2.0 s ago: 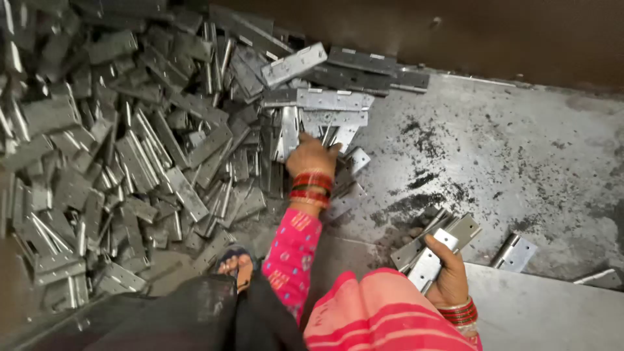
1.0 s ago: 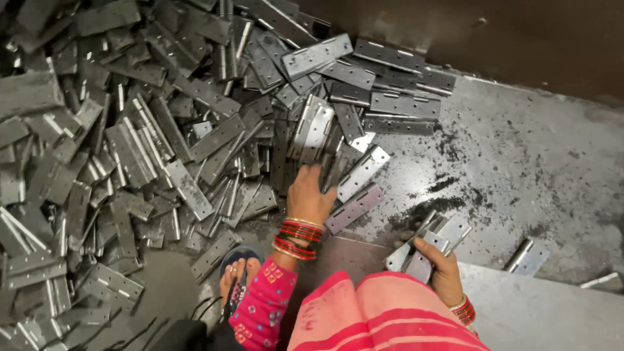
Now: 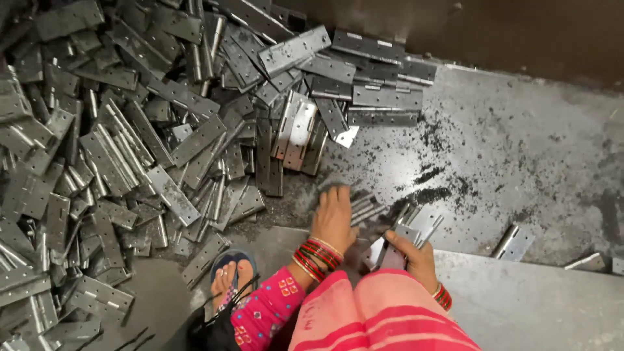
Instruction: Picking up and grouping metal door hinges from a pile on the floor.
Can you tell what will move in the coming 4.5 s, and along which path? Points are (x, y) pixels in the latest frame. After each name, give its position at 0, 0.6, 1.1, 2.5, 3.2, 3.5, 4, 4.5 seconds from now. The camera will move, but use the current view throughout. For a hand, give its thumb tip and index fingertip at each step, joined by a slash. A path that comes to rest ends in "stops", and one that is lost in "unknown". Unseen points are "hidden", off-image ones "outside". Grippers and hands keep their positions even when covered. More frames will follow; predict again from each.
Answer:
bunch of steel hinges: (405, 236) (436, 179) (389, 149) (405, 139) outside outside hidden hidden
left hand: (355, 227)/(346, 191) (395, 210)/(397, 151) (385, 170)/(380, 134) (396, 164)/(398, 132) outside (504, 346)/(544, 315) (341, 224)/(343, 216) (331, 195)/(349, 164)
right hand: (393, 236)/(387, 232) (390, 199)/(418, 143) (385, 167)/(393, 138) (389, 160)/(386, 149) outside outside outside (477, 166)/(513, 156)

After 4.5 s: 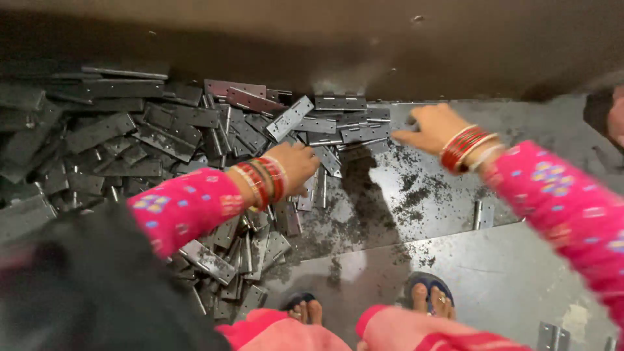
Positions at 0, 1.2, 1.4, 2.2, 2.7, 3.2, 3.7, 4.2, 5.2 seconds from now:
bunch of steel hinges: hidden (352, 131) (367, 133) (378, 141) (379, 144) (365, 159) (353, 160) (356, 163) (349, 151)
flat steel door hinge: hidden (383, 109) (400, 115) stops
left hand: (302, 196)/(308, 168) (365, 125)/(361, 100) (367, 140)/(367, 114) (371, 147)/(369, 139) (328, 110)/(301, 84) (329, 124)/(332, 105) (345, 136)/(355, 107) (336, 145)/(347, 125) (333, 183)/(329, 152)
right hand: (394, 136)/(414, 125) (377, 134)/(364, 142) (369, 138)/(365, 144) (376, 149)/(374, 150) (372, 157)/(375, 155) (367, 168)/(369, 165) (352, 168)/(353, 167) (350, 164)/(349, 167) (342, 167)/(347, 163)

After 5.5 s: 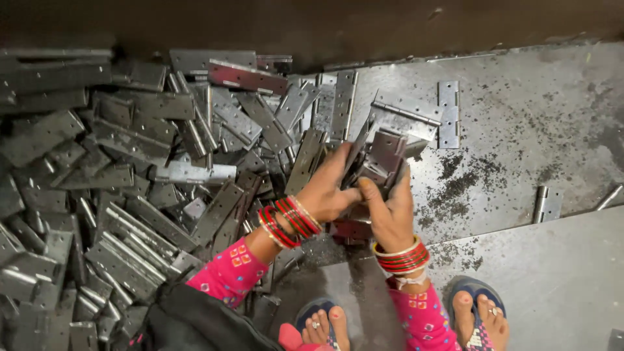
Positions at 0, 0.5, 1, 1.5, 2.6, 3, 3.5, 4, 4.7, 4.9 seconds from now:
bunch of steel hinges: (375, 159) (369, 148) (381, 161) (370, 163) (453, 199) (616, 255) outside hidden hidden hidden
bunch of steel hinges: hidden hidden hidden hidden hidden (386, 201) (404, 231) (391, 213) (387, 215) (376, 227)
left hand: (364, 195)/(358, 151) (353, 192)/(346, 156) (351, 190)/(353, 154) (360, 175)/(353, 144) (367, 199)/(368, 186) (354, 216)/(352, 186) (364, 245)/(369, 208) (367, 234)/(354, 189) (331, 170)/(284, 137) (333, 161)/(297, 131)
right hand: (366, 181)/(384, 155) (356, 179)/(390, 146) (379, 179)/(399, 147) (367, 169)/(370, 157) (463, 198)/(456, 189) (603, 248)/(594, 240) outside (374, 225)/(396, 191) (393, 192)/(399, 184) (377, 205)/(382, 198)

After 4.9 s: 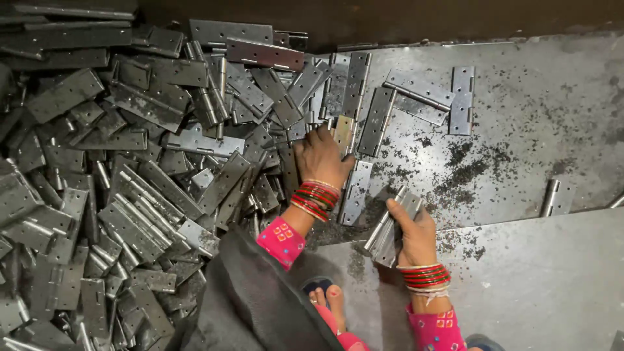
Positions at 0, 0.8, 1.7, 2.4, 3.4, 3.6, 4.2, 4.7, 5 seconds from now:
bunch of steel hinges: (393, 226) (384, 193) (375, 176) (431, 226) outside hidden hidden hidden hidden
bunch of steel hinges: hidden hidden hidden hidden hidden hidden (356, 188) (295, 195) (336, 199)
left hand: (352, 158)/(318, 125) (356, 195)/(365, 160) (349, 185)/(354, 165) (351, 174)/(340, 160) (360, 146)/(354, 145) (324, 144)/(324, 145) (257, 192)/(239, 186) (291, 206)/(268, 186) (325, 213)/(311, 190)
right hand: (393, 204)/(398, 197) (376, 205)/(400, 178) (354, 198)/(365, 173) (443, 224)/(429, 205) outside (412, 217)/(431, 208) (356, 208)/(372, 199) (297, 203)/(316, 191) (342, 202)/(333, 193)

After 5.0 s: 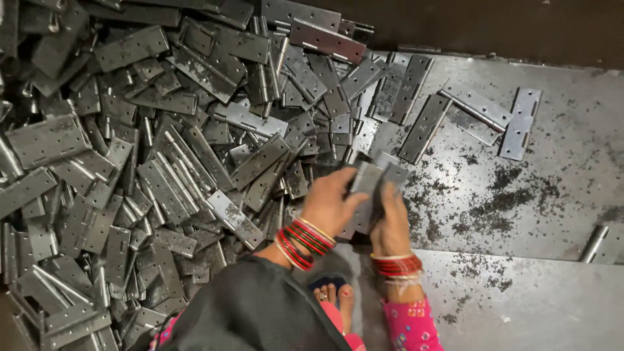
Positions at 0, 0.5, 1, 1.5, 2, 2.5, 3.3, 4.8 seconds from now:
bunch of steel hinges: (376, 183) (399, 207) (430, 210) (443, 211) (453, 193) (465, 226) (504, 243) (514, 194)
left hand: (364, 193)/(354, 169) (377, 79)/(371, 66) (386, 88)/(376, 80) (415, 122)/(409, 103) (458, 184)/(434, 167) (442, 92)/(439, 73) (431, 110)/(430, 95) (451, 225)/(475, 141)
right hand: (381, 188)/(373, 179) (402, 204)/(394, 193) (434, 204)/(425, 199) (447, 205)/(440, 199) (469, 212)/(464, 197) (468, 224)/(449, 205) (512, 238)/(493, 217) (459, 209)/(491, 162)

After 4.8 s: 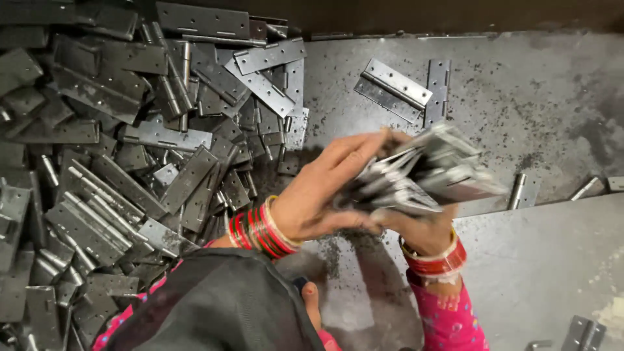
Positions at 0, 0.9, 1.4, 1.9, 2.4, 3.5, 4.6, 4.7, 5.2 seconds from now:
bunch of steel hinges: (421, 175) (398, 168) (378, 160) (378, 191) (410, 217) (396, 172) outside outside hidden
left hand: (374, 217)/(376, 133) (372, 193)/(381, 119) (361, 174)/(373, 146) (365, 212)/(367, 167) (371, 219)/(385, 165) (376, 193)/(376, 159) (561, 348)/(597, 322) (545, 337)/(577, 311) (424, 269)/(431, 245)
right hand: (380, 198)/(399, 147) (391, 180)/(406, 132) (365, 176)/(386, 152) (350, 213)/(385, 173) (370, 241)/(431, 177) (376, 188)/(389, 173) outside outside (485, 218)/(493, 206)

